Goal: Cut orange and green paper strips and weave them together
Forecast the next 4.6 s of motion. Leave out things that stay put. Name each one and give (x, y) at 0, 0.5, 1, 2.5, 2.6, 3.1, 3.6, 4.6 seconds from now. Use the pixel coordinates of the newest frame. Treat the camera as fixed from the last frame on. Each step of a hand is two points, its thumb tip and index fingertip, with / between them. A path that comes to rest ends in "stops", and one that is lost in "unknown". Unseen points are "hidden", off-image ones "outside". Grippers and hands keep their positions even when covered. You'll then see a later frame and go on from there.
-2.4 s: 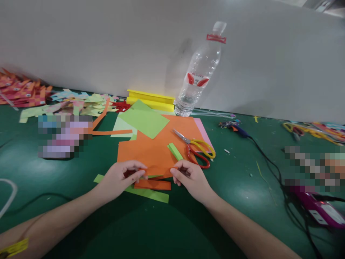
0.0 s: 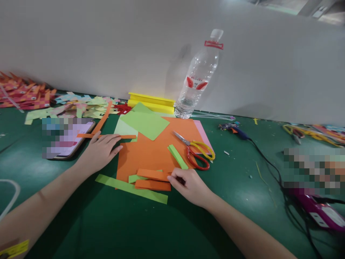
long orange paper strip: (107, 136) (120, 145) (121, 146) (150, 160) (150, 159) (154, 159) (151, 170) (156, 175)
left hand: (121, 147)/(122, 139) (121, 146)/(121, 141) (122, 146)/(122, 142) (141, 166)/(143, 165) (141, 165)/(142, 163) (145, 172)/(150, 171) (146, 174)/(150, 173) (145, 180)/(158, 172)
right hand: (169, 177)/(178, 185) (169, 179)/(176, 187) (170, 177)/(179, 186) (176, 168)/(172, 157) (179, 164)/(177, 152) (167, 186)/(161, 166) (163, 197)/(153, 185) (166, 185)/(162, 176)

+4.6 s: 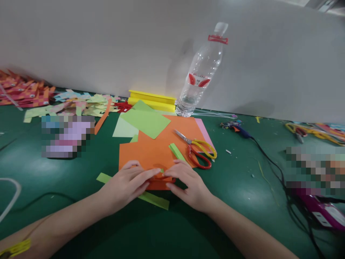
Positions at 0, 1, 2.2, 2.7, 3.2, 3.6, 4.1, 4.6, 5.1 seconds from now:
long orange paper strip: (158, 176) (162, 173) (162, 177) (161, 176) (160, 173) (159, 171) (159, 170) (152, 157) (145, 152)
left hand: (146, 179)/(159, 171) (149, 178)/(149, 181) (149, 180)/(151, 182) (149, 178)/(149, 184) (146, 170)/(145, 179) (144, 168)/(144, 177) (144, 168)/(142, 178) (138, 160)/(136, 167) (137, 156)/(134, 164)
right hand: (168, 185)/(163, 175) (169, 181)/(167, 170) (167, 180)/(168, 182) (167, 180)/(167, 183) (171, 174)/(170, 177) (173, 170)/(171, 173) (176, 168)/(173, 171) (178, 168)/(175, 166) (168, 180)/(167, 174)

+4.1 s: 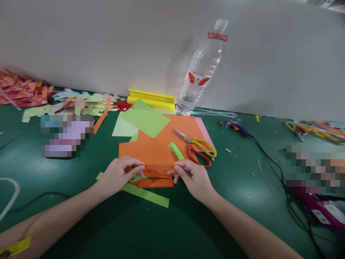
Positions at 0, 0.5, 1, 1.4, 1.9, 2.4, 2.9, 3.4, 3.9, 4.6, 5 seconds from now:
folded orange paper strip: (156, 173) (156, 173) (155, 173) (161, 165) (168, 155) stops
long orange paper strip: (159, 169) (151, 156) (145, 151) stops
folded green paper strip: (139, 178) (139, 178) (139, 178) (139, 178) (139, 178) (139, 178) (139, 178) (147, 174) (147, 175) (148, 167) (146, 167)
long green paper strip: (133, 190) (133, 190) (133, 190) (133, 190) (133, 190) (133, 190) (114, 192) stops
left hand: (143, 167)/(141, 177) (138, 159)/(136, 166) (136, 156)/(134, 163) (135, 154)/(133, 160) (144, 190)/(151, 188) (146, 206)/(149, 199) (145, 196)/(133, 201) (145, 176)/(144, 168) (144, 177)/(140, 177) (139, 166)/(145, 168) (138, 166)/(144, 166)
right hand: (176, 167)/(173, 170) (177, 167)/(175, 165) (168, 178)/(167, 173) (173, 172)/(172, 173) (181, 163)/(179, 161) (183, 161)/(180, 160) stops

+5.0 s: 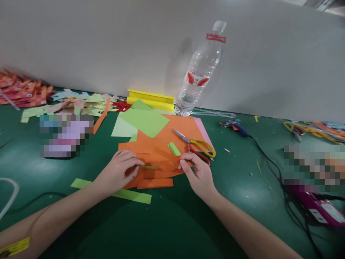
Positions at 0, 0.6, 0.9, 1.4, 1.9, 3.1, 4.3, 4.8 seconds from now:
folded orange paper strip: (168, 154) (168, 155) (168, 155) (166, 158) (165, 167) (159, 177) (160, 174) (159, 174)
folded green paper strip: (146, 167) (140, 165) (137, 161) (137, 155) (140, 156) (144, 161) stops
left hand: (137, 166)/(143, 166) (134, 163)/(139, 165) (133, 162)/(139, 162) (136, 160)/(137, 156) (134, 158)/(138, 156) (133, 162)/(140, 161) (137, 162)/(142, 161) (136, 164)/(141, 164)
right hand: (183, 161)/(180, 161) (182, 161)/(180, 161) (182, 161)/(180, 162) (180, 166)/(181, 168) (176, 175)/(176, 178) (176, 187)/(172, 188) (175, 184)/(172, 182) (171, 190)/(169, 187)

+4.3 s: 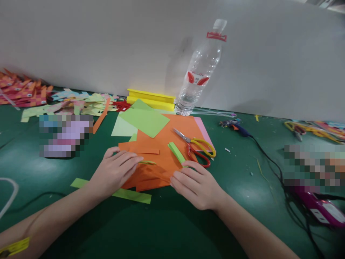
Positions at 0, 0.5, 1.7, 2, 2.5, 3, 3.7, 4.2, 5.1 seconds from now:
folded orange paper strip: (160, 173) (159, 173) (160, 176) (159, 176) (158, 178) (158, 177) (158, 179) (159, 181) (164, 188)
folded green paper strip: (144, 162) (145, 161) (146, 166) (146, 166) (146, 166) (145, 166) (146, 166) (148, 167) (150, 181)
left hand: (136, 162)/(142, 161) (136, 163)/(141, 164) (136, 166)/(142, 166) (137, 165)/(142, 166) (138, 164)/(142, 166) (138, 165)/(142, 166) (138, 166)/(142, 167) (136, 167)/(143, 167) (148, 181)/(153, 184)
right hand: (175, 183)/(172, 182) (171, 189)/(169, 186) (172, 188)/(171, 187) (173, 188)/(173, 187) (171, 190)/(172, 192) (172, 189)/(171, 188) (170, 197)/(172, 197) (169, 198)/(171, 197) (164, 193)/(166, 165)

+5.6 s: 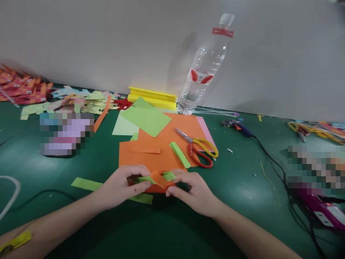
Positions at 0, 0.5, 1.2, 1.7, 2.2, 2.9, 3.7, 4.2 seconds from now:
folded orange paper strip: (162, 181) (166, 174) (171, 199) (165, 196) (173, 184) (163, 192) (165, 169) (161, 167)
folded green paper strip: (154, 178) (151, 171) (153, 191) (153, 190) (152, 181) (139, 214) (147, 195) (144, 187)
left hand: (149, 182)/(151, 187) (149, 175)/(147, 180) (154, 198)/(154, 198) (153, 192)/(143, 201) (153, 184)/(144, 195) (153, 198)/(164, 184) (155, 167)/(159, 165) (151, 168)/(154, 162)
right hand: (168, 188)/(169, 194) (173, 180)/(171, 181) (167, 189)/(166, 196) (165, 198)/(164, 196) (171, 180)/(173, 183) (166, 191)/(165, 193) (166, 161)/(165, 161) (168, 167)/(169, 153)

